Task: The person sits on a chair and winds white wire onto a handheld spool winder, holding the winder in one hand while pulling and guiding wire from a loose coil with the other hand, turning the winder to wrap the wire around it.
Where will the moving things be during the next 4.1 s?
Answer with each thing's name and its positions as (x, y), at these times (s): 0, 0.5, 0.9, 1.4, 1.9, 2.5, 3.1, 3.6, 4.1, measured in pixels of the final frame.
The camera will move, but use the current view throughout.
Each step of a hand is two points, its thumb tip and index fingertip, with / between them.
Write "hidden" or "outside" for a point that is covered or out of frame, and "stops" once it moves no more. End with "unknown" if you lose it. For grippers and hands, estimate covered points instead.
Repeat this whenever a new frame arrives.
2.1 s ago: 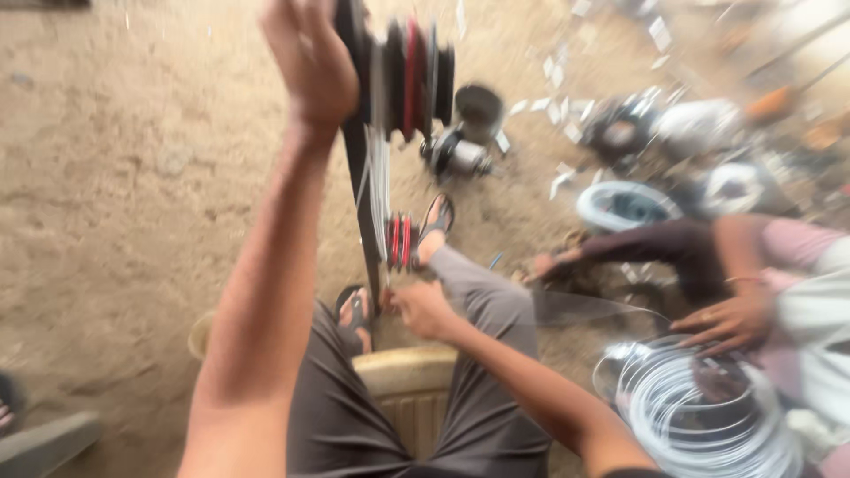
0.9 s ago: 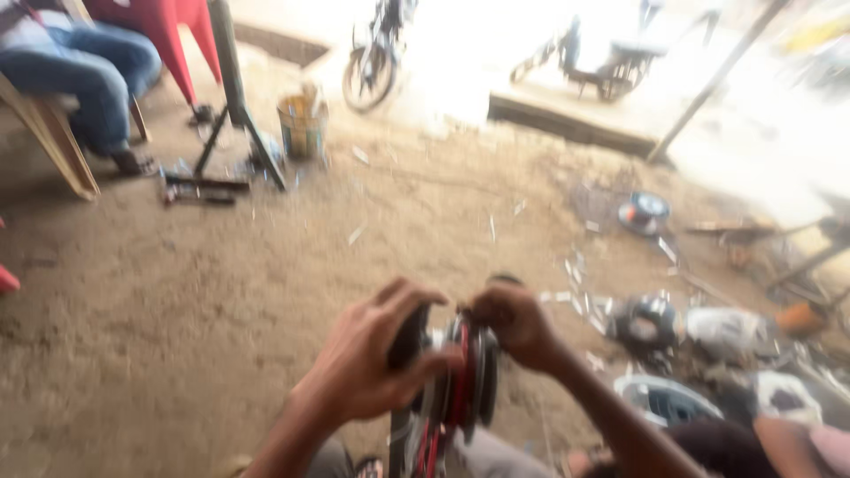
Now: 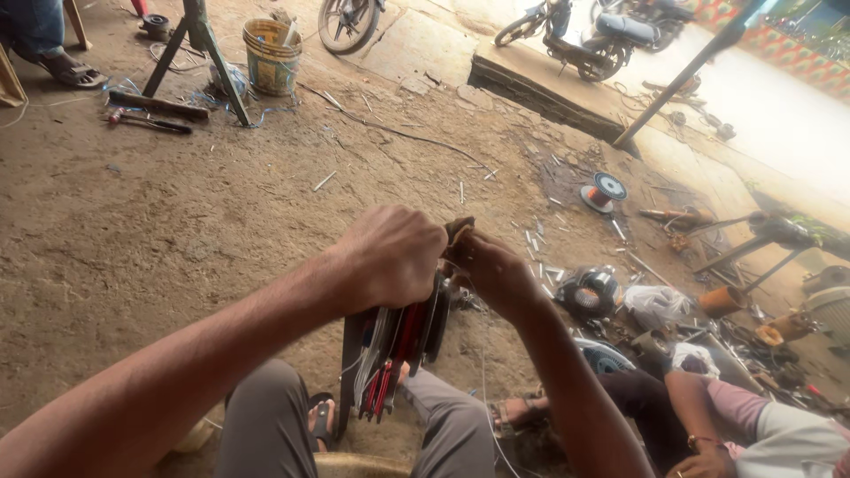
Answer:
wire winder with red and black spools: (405, 325) (409, 322) (412, 324) (414, 318) (413, 319) (385, 289) (430, 279) (436, 248) (441, 226)
coil of white wire: (497, 438) (501, 418) (511, 433) (520, 435) (586, 455) outside outside outside outside
small brown rag: (458, 235) (468, 223) (461, 257) (459, 252) (460, 249) hidden hidden hidden (413, 398)
left hand: (409, 260)/(398, 275) (421, 258)/(412, 258) (422, 257)/(418, 254) (421, 255)/(412, 259) (429, 251)/(415, 261) (383, 230)/(356, 196) (426, 230)/(410, 221) unknown
right hand: (453, 256)/(440, 242) (470, 226)/(452, 221) (467, 249)/(455, 246) (474, 262)/(464, 252) (465, 243)/(456, 252) (427, 246)/(418, 224) (414, 324)/(417, 323) (380, 375)/(383, 365) (410, 400)/(417, 404)

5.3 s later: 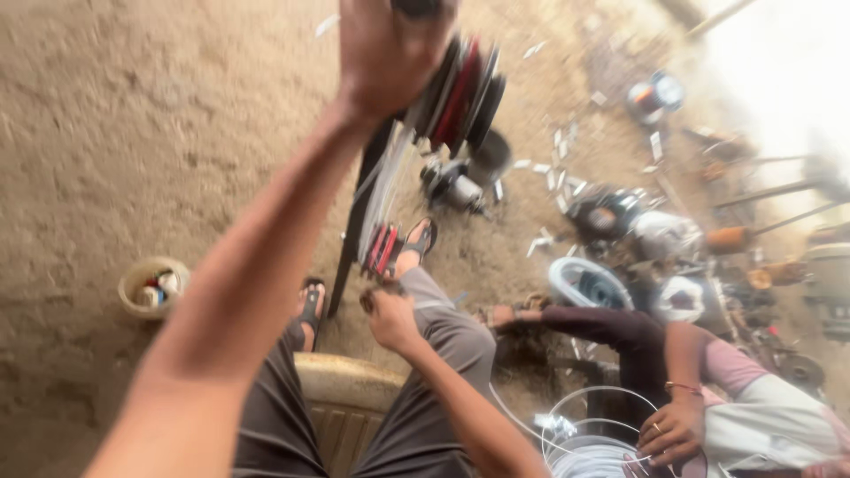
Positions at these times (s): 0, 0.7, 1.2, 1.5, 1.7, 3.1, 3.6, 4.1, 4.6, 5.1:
wire winder with red and black spools: hidden (452, 174) (390, 126) (403, 110) (432, 140) hidden (470, 244) (417, 184) (443, 211) (471, 240)
coil of white wire: (598, 449) (559, 443) (592, 457) hidden hidden outside outside (604, 469) outside outside
small brown rag: (369, 301) hidden hidden hidden hidden (370, 322) (533, 160) (436, 263) (375, 327) (535, 145)
right hand: (369, 299)/(362, 297) (455, 142)/(462, 145) (358, 259)/(359, 255) (353, 288)/(352, 279) (430, 295)/(419, 293) (374, 322)/(368, 320) (528, 146)/(537, 160) (369, 255)/(365, 254) (373, 330)/(374, 334) (551, 122)/(544, 133)

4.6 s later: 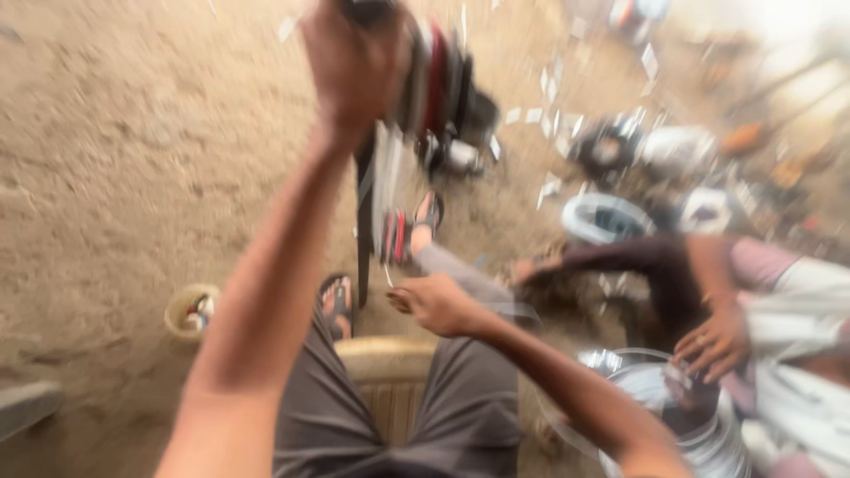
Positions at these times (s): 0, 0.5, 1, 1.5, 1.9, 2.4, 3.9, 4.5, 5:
wire winder with red and black spools: (421, 159) (451, 178) (417, 143) (428, 98) (465, 155) (450, 145) (456, 157) (404, 169) (446, 141)
coil of white wire: (657, 405) (619, 408) (635, 378) (649, 403) (619, 436) (604, 363) (585, 471) (636, 392) (643, 403)
small brown rag: (397, 296) (496, 73) (426, 224) (393, 295) (547, 141) (470, 93) (564, 121) hidden hidden
right hand: (396, 298)/(398, 303) (505, 44)/(502, 58) (393, 230)/(394, 228) (393, 294)/(391, 297) (573, 148)/(558, 173) (468, 101)/(473, 99) (600, 145)/(571, 152) (397, 230)/(395, 234) (399, 252)/(394, 253)

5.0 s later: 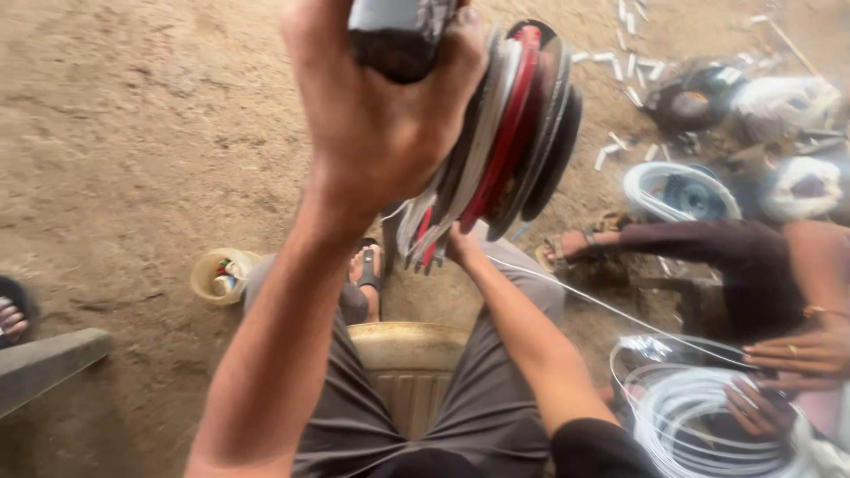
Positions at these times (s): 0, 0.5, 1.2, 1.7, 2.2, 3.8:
wire winder with red and black spools: (498, 133) (532, 71) (533, 262) (440, 118) (488, 66) (488, 96)
coil of white wire: (704, 422) (713, 469) outside (707, 413) (735, 475) (718, 466)
small brown rag: hidden (436, 307) (561, 84) (475, 217) (424, 295) (421, 308)
left hand: (467, 11)/(445, 22) outside (514, 162)/(471, 59) (350, 40)/(320, 25) outside outside
right hand: (435, 222)/(429, 223) (434, 300)/(441, 313) (571, 71)/(561, 94) (428, 212)/(418, 210) (423, 292)/(435, 301) (425, 307)/(421, 307)

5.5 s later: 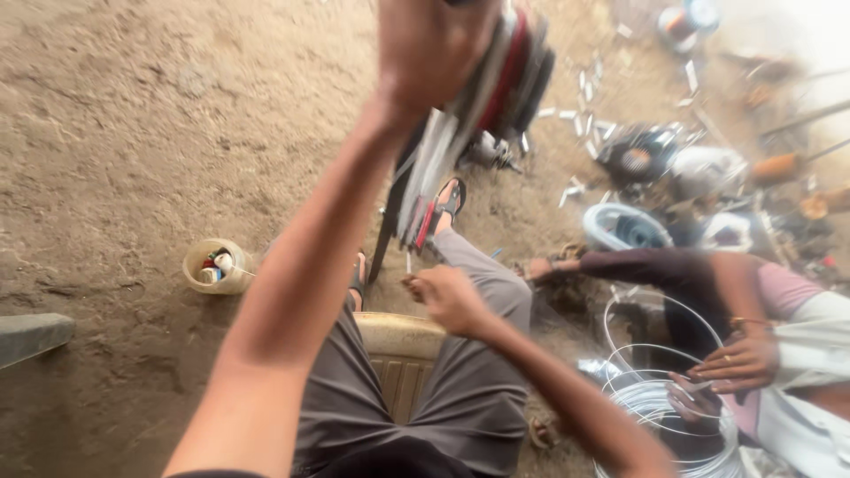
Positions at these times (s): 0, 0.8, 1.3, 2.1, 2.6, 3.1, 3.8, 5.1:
wire winder with red and black spools: (489, 82) (526, 156) (494, 114) (542, 185) (494, 113) (473, 65) (511, 178) (515, 95)
coil of white wire: (664, 425) (678, 396) (666, 423) outside (662, 388) (672, 424) (660, 469) outside
small brown rag: (413, 285) hidden hidden (698, 59) hidden hidden outside (454, 273)
left hand: (480, 4)/(473, 9) (505, 109)/(489, 45) (436, 60)/(425, 8) (552, 100)/(558, 9) (450, 80)/(417, 19) outside (508, 90)/outside (512, 19)/outside
right hand: (416, 286)/(421, 295) (485, 141)/(481, 146) (421, 247)/(412, 237) (715, 51)/(700, 92) (441, 174)/(435, 175) (409, 289)/(405, 288) outside/(647, 16) (469, 278)/(472, 290)

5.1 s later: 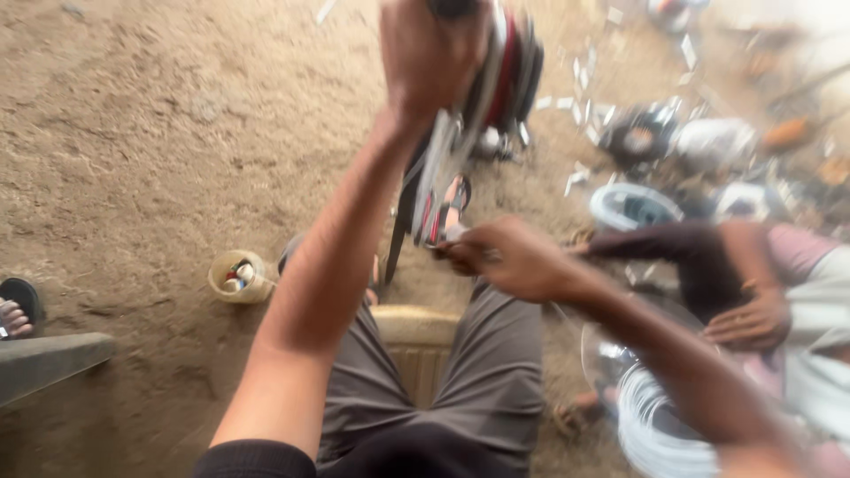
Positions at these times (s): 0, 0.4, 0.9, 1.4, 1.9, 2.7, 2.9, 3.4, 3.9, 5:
wire winder with red and black spools: (489, 77) (486, 155) (394, 85) (456, 62) (482, 132) (461, 70) (462, 63) (495, 104) (463, 57) hidden
coil of white wire: (657, 422) (652, 364) (669, 387) (717, 399) (661, 360) (574, 295) (585, 303) (661, 355) hidden (670, 362)
small brown rag: (454, 252) (517, 69) (454, 200) (425, 259) (507, 27) (536, 99) (542, 114) (561, 159) hidden hidden
left hand: (477, 9)/outside (476, 86)/outside (353, 54)/outside outside (461, 74)/outside (445, 9)/(428, 18) outside (482, 27)/outside (470, 26)/outside unknown
right hand: (468, 255)/(474, 267) (521, 53)/(553, 53) (413, 228)/(409, 219) (425, 262)/(428, 271) (505, 13)/(534, 24) (425, 206)/(421, 211) (412, 240)/(409, 244) (593, 167)/(570, 183) (484, 66)/(469, 47) (421, 195)/(408, 199)

